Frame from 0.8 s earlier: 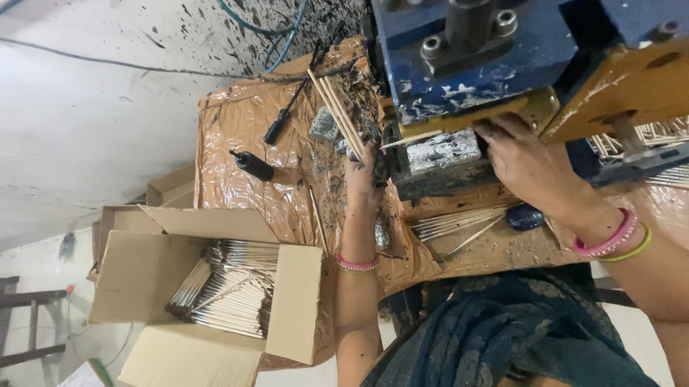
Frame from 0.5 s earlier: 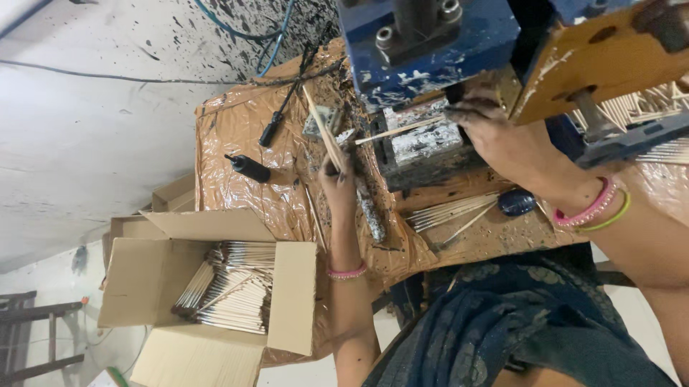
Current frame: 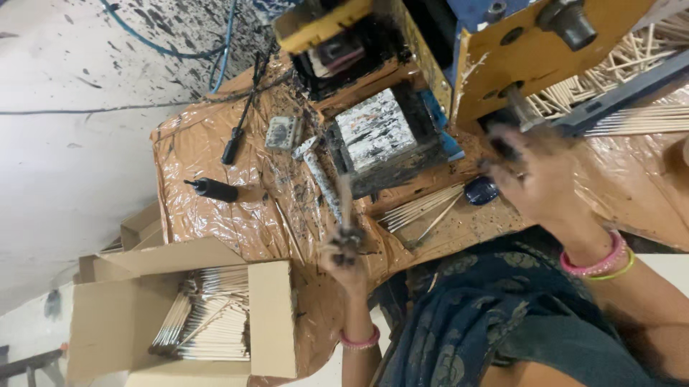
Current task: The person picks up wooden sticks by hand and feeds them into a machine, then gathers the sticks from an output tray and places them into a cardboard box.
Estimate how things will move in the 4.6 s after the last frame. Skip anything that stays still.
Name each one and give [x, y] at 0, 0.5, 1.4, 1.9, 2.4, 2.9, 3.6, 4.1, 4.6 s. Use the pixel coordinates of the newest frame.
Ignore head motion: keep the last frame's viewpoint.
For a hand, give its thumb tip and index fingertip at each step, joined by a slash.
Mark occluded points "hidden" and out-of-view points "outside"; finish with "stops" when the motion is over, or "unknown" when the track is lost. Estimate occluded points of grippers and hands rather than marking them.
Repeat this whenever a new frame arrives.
bunch of wooden sticks: [346, 210] [277, 129] hidden hidden hidden [303, 165] [302, 128] [314, 132] [416, 189]
single wooden stick: hidden hidden hidden hidden hidden [370, 162] [388, 118] [395, 106] hidden
left hand: [341, 241]/[345, 236] [316, 152]/[321, 152] [350, 200]/[349, 188] unknown
right hand: [491, 168]/[496, 134] [416, 127]/[394, 121] [330, 232]/[319, 223] unknown

